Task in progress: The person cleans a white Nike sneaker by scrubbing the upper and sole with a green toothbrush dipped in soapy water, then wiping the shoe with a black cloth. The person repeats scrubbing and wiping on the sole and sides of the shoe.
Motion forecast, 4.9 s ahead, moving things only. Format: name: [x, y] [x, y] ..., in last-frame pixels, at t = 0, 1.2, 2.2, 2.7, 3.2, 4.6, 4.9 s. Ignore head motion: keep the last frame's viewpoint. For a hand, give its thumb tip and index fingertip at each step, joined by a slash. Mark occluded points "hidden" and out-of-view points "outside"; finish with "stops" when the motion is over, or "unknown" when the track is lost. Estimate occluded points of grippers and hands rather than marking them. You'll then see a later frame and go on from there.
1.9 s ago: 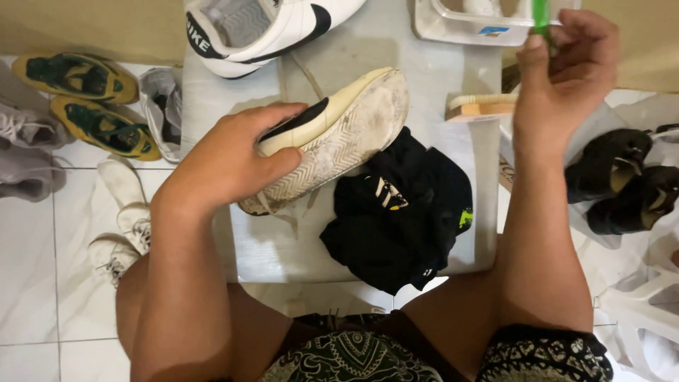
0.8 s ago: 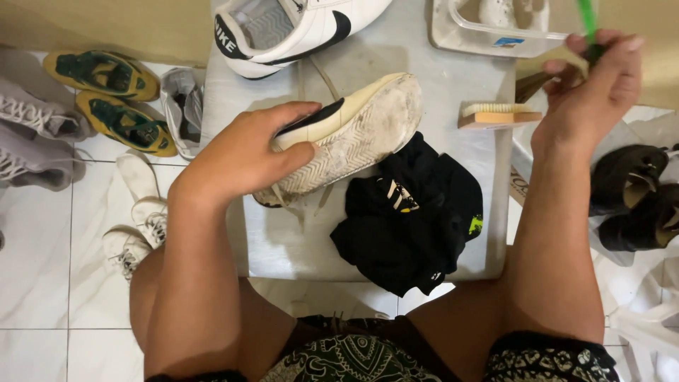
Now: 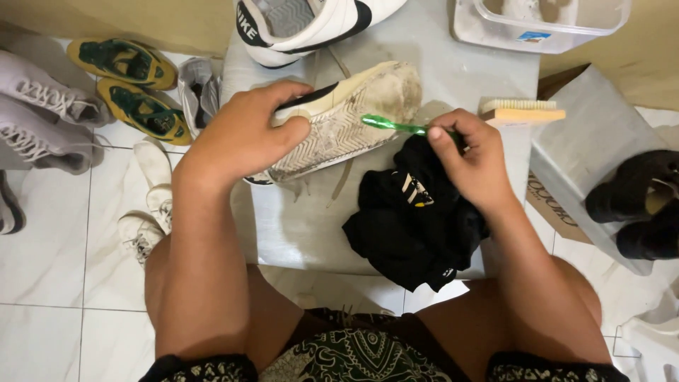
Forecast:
green toothbrush: [408, 127] [392, 143] [394, 142] [397, 139] [399, 137] [399, 131] [402, 123]
right hand: [435, 127]/[434, 129] [414, 141]/[421, 144] [415, 138]/[423, 143] [417, 135]/[426, 142] [419, 135]/[428, 143] [417, 132]/[422, 136] [423, 128]/[429, 133]

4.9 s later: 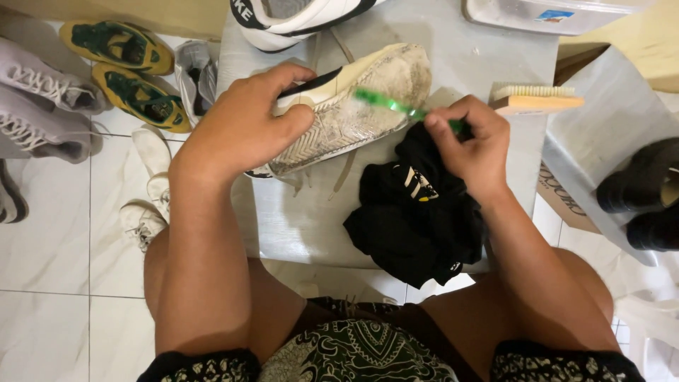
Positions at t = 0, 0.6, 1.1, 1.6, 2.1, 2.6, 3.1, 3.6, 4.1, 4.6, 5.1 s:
green toothbrush: [408, 110] [401, 117] [408, 119] [412, 126] [406, 122] [407, 111] [410, 109] [398, 125] [393, 132] [396, 127] [403, 117]
right hand: [430, 115]/[437, 121] [422, 123]/[427, 125] [429, 118]/[444, 130] [434, 115]/[448, 132] [427, 117]/[437, 127] [425, 117]/[435, 120] [428, 113]/[438, 121] [416, 127]/[426, 129] [412, 134]/[422, 132] [415, 130]/[425, 131] [422, 121]/[429, 126]

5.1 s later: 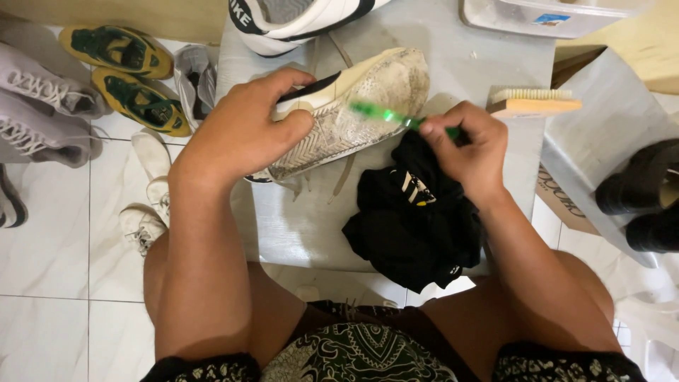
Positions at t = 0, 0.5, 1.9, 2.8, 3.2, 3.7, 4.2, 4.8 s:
green toothbrush: [402, 120] [412, 108] [409, 106] [390, 129] [384, 137] [380, 150] stops
left hand: [303, 116]/[315, 86] [301, 116]/[314, 82] [302, 116]/[314, 84] [313, 117]/[322, 83] [317, 119]/[322, 80] [319, 118]/[326, 80] [308, 114]/[325, 81] [312, 114]/[328, 81]
right hand: [421, 124]/[429, 128] [431, 113]/[441, 121] [430, 115]/[436, 115] [410, 134]/[417, 134] [405, 143]/[412, 137] [399, 155]/[407, 144] stops

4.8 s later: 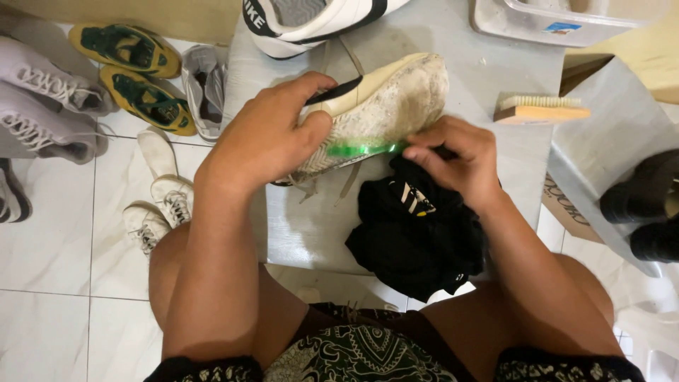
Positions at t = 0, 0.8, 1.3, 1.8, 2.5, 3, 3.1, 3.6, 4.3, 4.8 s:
white Nike sneaker with dirty sole: [361, 116] [367, 109] [372, 108] [375, 107] [377, 108] stops
green toothbrush: [384, 150] [389, 142] [394, 131] [399, 127] [400, 124] [401, 125] [389, 137] [388, 144] [629, 13] [654, 1]
left hand: [321, 116]/[337, 84] [308, 133]/[322, 86] [316, 136]/[326, 83] [317, 139]/[332, 86] [322, 141]/[333, 86] stops
right hand: [403, 155]/[412, 146] [408, 144]/[419, 143] [415, 134]/[425, 137] [418, 131]/[427, 135] [420, 128]/[427, 131] [420, 128]/[426, 131] [412, 142]/[420, 142] [410, 145]/[419, 145] outside/[645, 1] outside

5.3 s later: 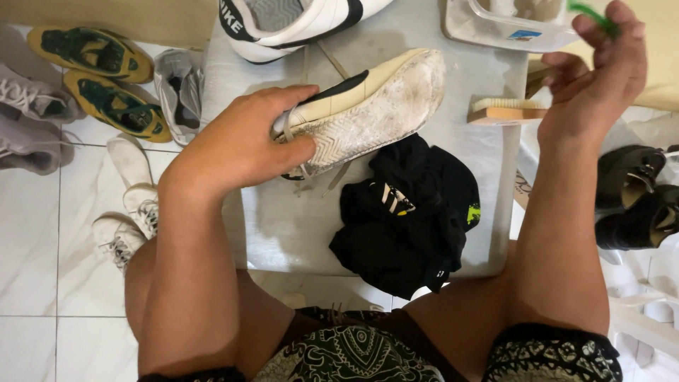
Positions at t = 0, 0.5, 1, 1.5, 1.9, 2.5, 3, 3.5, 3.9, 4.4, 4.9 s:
green toothbrush: [589, 13] [550, 25] [384, 117] [372, 130] [372, 132] [372, 129] [377, 125] [375, 131] [368, 139] [373, 127] [374, 124]
left hand: [308, 142]/[316, 87] [291, 135]/[305, 87] stops
right hand: [638, 36]/[609, 8] [527, 54]/[576, 10] [413, 133]/[407, 122] [402, 143]/[395, 134] [404, 141]/[394, 135] [410, 140]/[399, 131] [411, 136]/[403, 129] [410, 137]/[401, 131] [407, 139]/[394, 138] [410, 130]/[400, 128] [410, 131]/[399, 127]

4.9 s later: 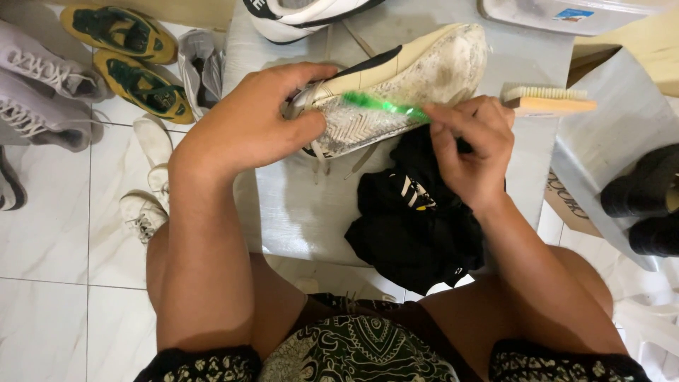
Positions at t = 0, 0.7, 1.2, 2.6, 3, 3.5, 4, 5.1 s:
green toothbrush: [400, 109] [387, 125] [393, 119] [387, 124] [409, 94] [648, 16] [676, 7] outside
black cloth with printed logo: [417, 214] [417, 214] [417, 214] [417, 214] [417, 214] [417, 214] [417, 214] [437, 200]
right hand: [438, 117]/[427, 113] [426, 125]/[415, 126] [431, 123]/[419, 121] [425, 127]/[415, 125] [442, 112]/[434, 98] [669, 22]/[652, 19] outside [487, 139]/[495, 135]

